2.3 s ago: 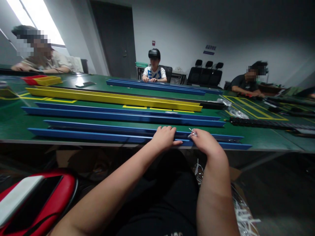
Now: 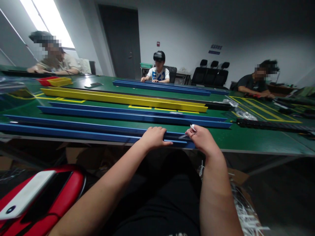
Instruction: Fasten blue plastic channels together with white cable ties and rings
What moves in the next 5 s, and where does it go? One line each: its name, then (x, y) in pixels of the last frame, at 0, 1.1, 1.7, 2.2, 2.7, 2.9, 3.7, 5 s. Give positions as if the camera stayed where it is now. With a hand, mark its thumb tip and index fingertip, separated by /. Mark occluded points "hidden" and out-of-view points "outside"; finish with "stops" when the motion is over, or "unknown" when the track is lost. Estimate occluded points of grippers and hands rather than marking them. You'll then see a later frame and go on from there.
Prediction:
thin white strip: (191, 130) (192, 138) (197, 135) (194, 131) (178, 126) (172, 131) (179, 132) (177, 128)
left hand: (172, 143)/(166, 134) (173, 144)/(166, 133) (191, 146)/(180, 136) (182, 144)/(175, 133) (176, 135)/(180, 124) (174, 131)/(177, 128) (174, 126)/(174, 129) (175, 138)/(180, 137)
right hand: (188, 131)/(190, 135) (191, 142)/(192, 144) (194, 130)/(196, 134) (191, 132)/(190, 130) (175, 129)/(172, 127) (173, 130)/(172, 127) (191, 126)/(189, 125) (173, 129)/(174, 119)

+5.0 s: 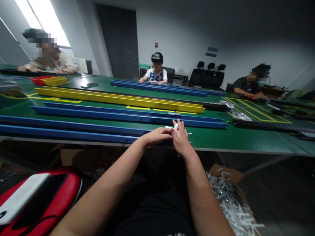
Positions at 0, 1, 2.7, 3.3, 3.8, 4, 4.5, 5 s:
thin white strip: (176, 128) (170, 132) (296, 136) (255, 151) (236, 158) (244, 158) hidden hidden
left hand: (174, 139)/(179, 137) (172, 132)/(173, 132) (176, 140)/(177, 137) (176, 139)/(177, 137) (176, 139)/(177, 137) (176, 139)/(177, 137) (170, 134)/(172, 133) (150, 132)/(143, 133)
right hand: (172, 129)/(173, 120) (171, 137)/(168, 127) (293, 136)/(303, 126) unknown

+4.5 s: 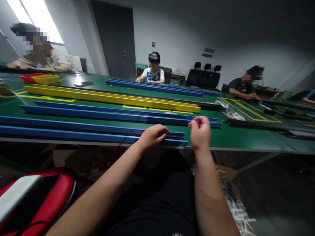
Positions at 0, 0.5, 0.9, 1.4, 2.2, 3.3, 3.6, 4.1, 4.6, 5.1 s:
long blue plastic channel: (86, 132) (87, 132) (108, 132) (119, 133) (161, 136) (159, 138) (161, 139) (174, 143) (194, 124) (186, 83)
left hand: (166, 133)/(168, 132) (146, 131)/(139, 132) (176, 134)/(167, 133) (150, 140)/(146, 127) (162, 140)/(161, 125) (164, 146)/(165, 132) (163, 149)/(168, 136) (175, 157)/(175, 140) (187, 168)/(176, 142) (192, 164)/(178, 135)
right hand: (196, 122)/(196, 121) (160, 131)/(164, 134) (189, 131)/(189, 133) (196, 129)/(197, 133) (195, 130)/(194, 133) (178, 135)/(175, 135) (181, 137)/(177, 137) (194, 134)/(194, 132) (200, 116)/(217, 106) (167, 87)/(192, 64)

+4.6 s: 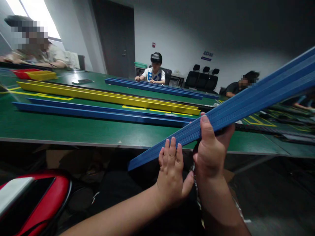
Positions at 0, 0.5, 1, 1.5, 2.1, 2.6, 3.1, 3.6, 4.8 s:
long blue plastic channel: (199, 128) (191, 88) (161, 109) (152, 129) (141, 135) stops
left hand: (189, 171)/(180, 145) (195, 168)/(182, 139) (154, 128)/(149, 113) (149, 135)/(147, 120) (154, 141)/(149, 129) (155, 138)/(150, 128) (154, 133)/(148, 130) (153, 133)/(148, 129) (151, 133)/(149, 129)
right hand: (206, 121)/(221, 111) (176, 92)/(200, 70) (168, 123)/(173, 103) (165, 141)/(164, 125) (168, 143)/(166, 129) (169, 131)/(170, 131) stops

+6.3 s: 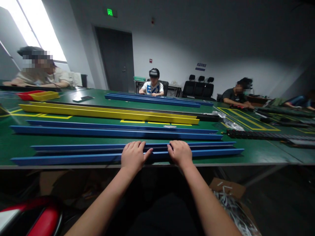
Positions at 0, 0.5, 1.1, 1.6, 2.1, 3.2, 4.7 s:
long blue plastic channel: (138, 153) (161, 152) (182, 151) (194, 151) (210, 150) (232, 152) (229, 153)
left hand: (151, 150)/(147, 143) (173, 153)/(166, 145) (165, 154)/(161, 141) (171, 154)/(164, 142) (160, 153)/(158, 140) (157, 155)/(158, 142) (156, 153)/(154, 150)
right hand: (169, 145)/(170, 142) (191, 147)/(189, 147) (183, 144)/(183, 145) (185, 143)/(184, 145) (193, 142)/(193, 144) (195, 143)/(192, 143) (178, 143)/(177, 144)

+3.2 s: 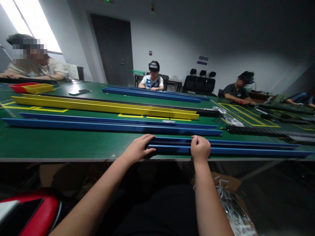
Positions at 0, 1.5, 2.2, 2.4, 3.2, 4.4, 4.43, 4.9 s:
left hand: (155, 149)/(156, 137) (154, 148)/(152, 144) stops
right hand: (194, 138)/(191, 138) (177, 138)/(175, 139) stops

